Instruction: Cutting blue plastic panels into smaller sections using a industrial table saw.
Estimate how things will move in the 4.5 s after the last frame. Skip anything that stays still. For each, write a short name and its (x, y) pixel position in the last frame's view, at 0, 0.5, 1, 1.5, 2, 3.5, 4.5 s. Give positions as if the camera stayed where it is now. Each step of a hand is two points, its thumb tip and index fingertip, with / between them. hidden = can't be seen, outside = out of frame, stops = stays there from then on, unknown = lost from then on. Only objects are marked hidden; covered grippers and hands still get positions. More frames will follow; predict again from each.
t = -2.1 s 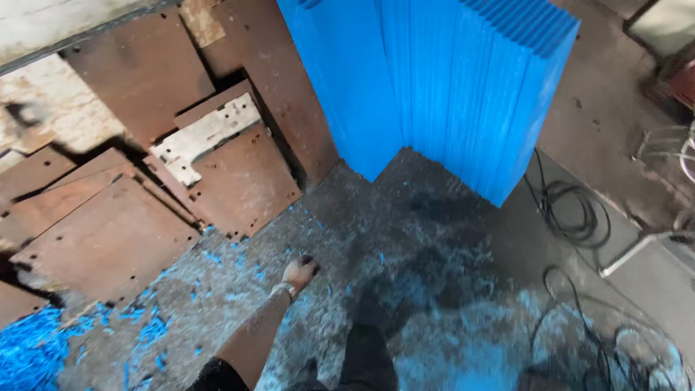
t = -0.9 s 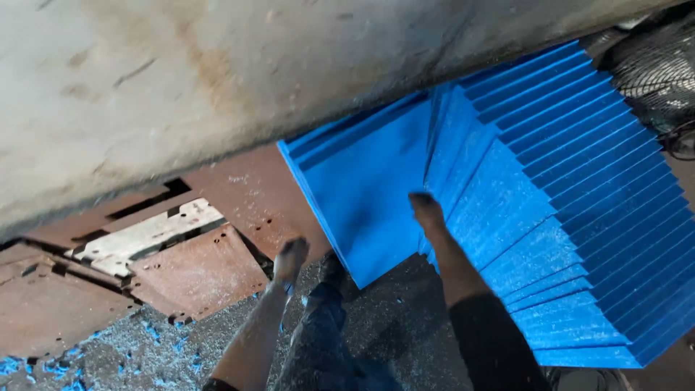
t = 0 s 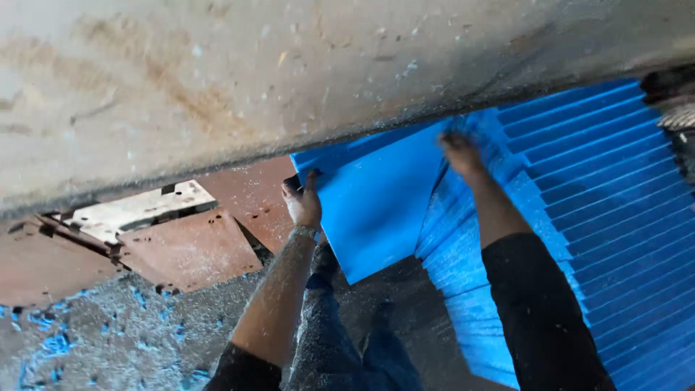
blue plastic panel: (375, 201) (366, 215) (388, 270) outside outside outside outside
left hand: (312, 172)/(299, 180) (293, 229)/(272, 229) (336, 376)/(317, 370) outside outside outside outside
right hand: (449, 142)/(444, 133) (428, 135)/(430, 135) (462, 229)/(458, 219) outside (401, 390)/outside outside outside

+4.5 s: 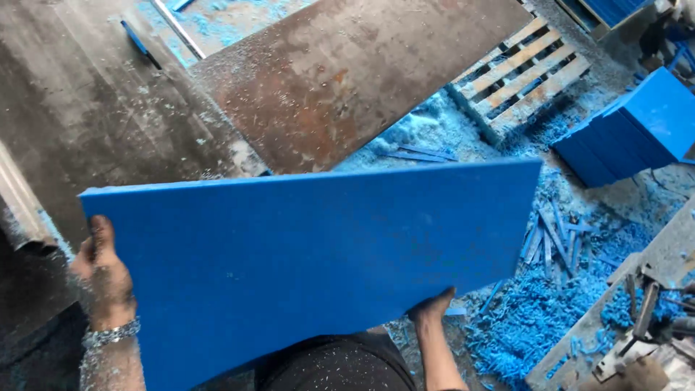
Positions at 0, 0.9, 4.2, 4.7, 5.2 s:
blue plastic panel: (315, 261) (385, 112) outside stops
left hand: (98, 220)/(118, 254) (267, 182)/(273, 205) outside outside outside
right hand: (453, 278)/(436, 267) (477, 81)/(468, 105) unknown

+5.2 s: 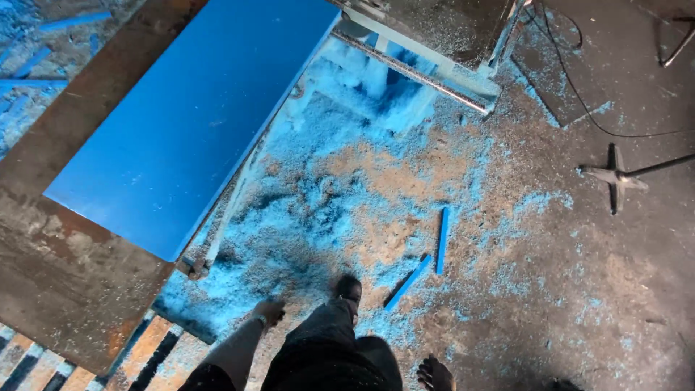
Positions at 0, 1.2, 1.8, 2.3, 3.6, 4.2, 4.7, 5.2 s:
blue plastic panel: (195, 119) (219, 97) (235, 107) (308, 164) (436, 117) (416, 122) (402, 109) (406, 95)
rusty brown sliding saw table: (119, 185) (170, 109) (186, 103) (265, 149) (381, 132) stops
left hand: (289, 294)/(290, 303) (267, 95)/(278, 107) (277, 108)/(280, 107) (352, 157)/(359, 169) (363, 234)/(358, 260) unknown
right hand: (436, 349)/(428, 358) (443, 107)/(445, 119) (430, 78)/(434, 88) (430, 79)/(435, 95) (487, 74)/(499, 94) (493, 68)/(509, 73) (495, 36)/(497, 50) outside

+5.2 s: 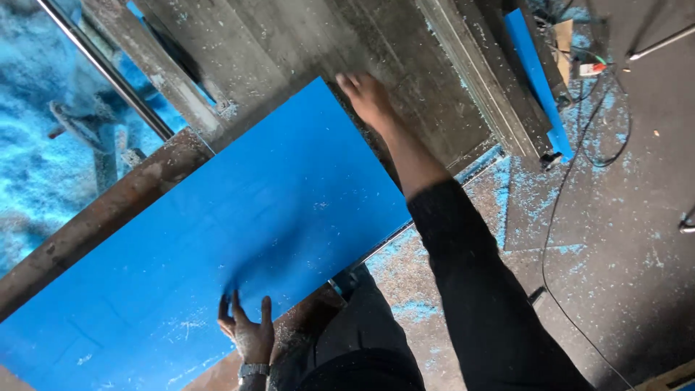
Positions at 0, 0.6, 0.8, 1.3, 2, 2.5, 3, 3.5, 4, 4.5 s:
blue plastic panel: (206, 261) (213, 254) (206, 259) (269, 224) (251, 231) (265, 201) (263, 195) (263, 191) (269, 192) (300, 167)
left hand: (268, 300)/(232, 291) (225, 316)/(218, 319) (211, 323)/(205, 321) (122, 350)/(98, 367) (123, 335)/(117, 355) (139, 310)/(128, 331) (140, 297)/(126, 326) (142, 296)/(131, 311) (140, 294)/(127, 316) (164, 284)/(139, 301)
right hand: (340, 82)/(357, 93) (425, 221)/(427, 227) (457, 260)/(462, 262) (411, 204)/(412, 223) (413, 198)/(412, 214) (430, 165)/(426, 178) (437, 155)/(431, 171) (439, 152)/(433, 164) (442, 151)/(438, 164) (435, 152)/(444, 158)

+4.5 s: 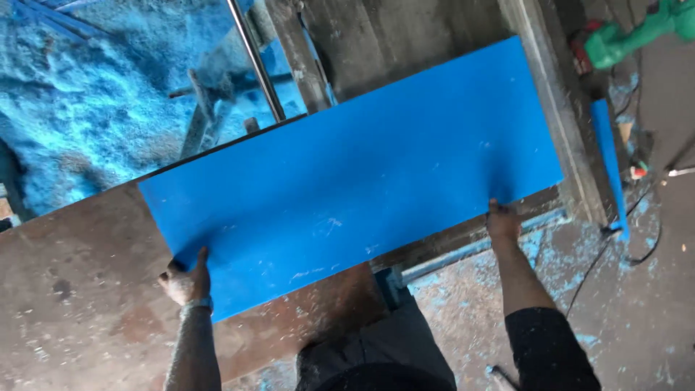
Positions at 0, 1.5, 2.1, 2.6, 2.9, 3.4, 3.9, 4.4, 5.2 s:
blue plastic panel: (364, 179) (348, 169) (327, 177) (332, 175) (349, 170) (346, 173) (345, 171) (344, 170) (328, 173)
rusty brown sliding saw table: (136, 277) (161, 277) (202, 262) (196, 264) (169, 281) (173, 275) (172, 274) (172, 275) (212, 253)
left hand: (207, 250)/(176, 260) (305, 273)/(275, 233) (302, 276)/(266, 240) (298, 280)/(266, 239) (305, 276)/(274, 235) (306, 274)/(275, 235) (305, 274)/(274, 234) (305, 270)/(272, 231) (293, 270)/(261, 231)
right hand: (488, 200)/(493, 209) (446, 210)/(457, 171) (438, 215)/(451, 173) (442, 215)/(452, 173) (449, 212)/(458, 173) (449, 212)/(457, 173) (449, 210)/(458, 172) (449, 208)/(457, 170) (436, 205)/(448, 165)

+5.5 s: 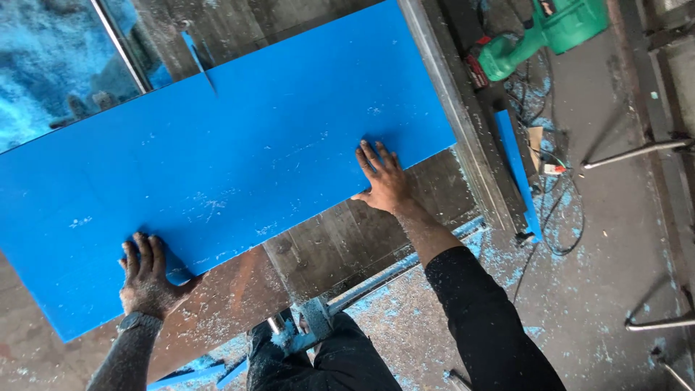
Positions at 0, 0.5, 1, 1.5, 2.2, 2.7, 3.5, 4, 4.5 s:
blue plastic panel: (230, 165) (244, 158) (247, 156) (245, 159) (232, 154) (249, 161) (242, 145) (233, 136) (208, 69)
rusty brown sliding saw table: (78, 258) (22, 287) (25, 290) (41, 281) (96, 252) (49, 278) (31, 273) (25, 263) (7, 180)
left hand: (199, 277)/(151, 238) (207, 275)/(161, 233) (209, 275)/(162, 232) (203, 276)/(160, 232) (194, 270)/(146, 229) (203, 279)/(159, 233) (198, 267)/(150, 219) (189, 254)/(137, 205) (156, 189)/(102, 132)
right hand: (351, 194)/(356, 151) (362, 192)/(361, 150) (362, 191)/(363, 148) (360, 193)/(360, 149) (351, 188)/(356, 140) (362, 194)/(358, 150) (355, 183)/(358, 137) (348, 171)/(350, 125) (335, 122)/(342, 70)

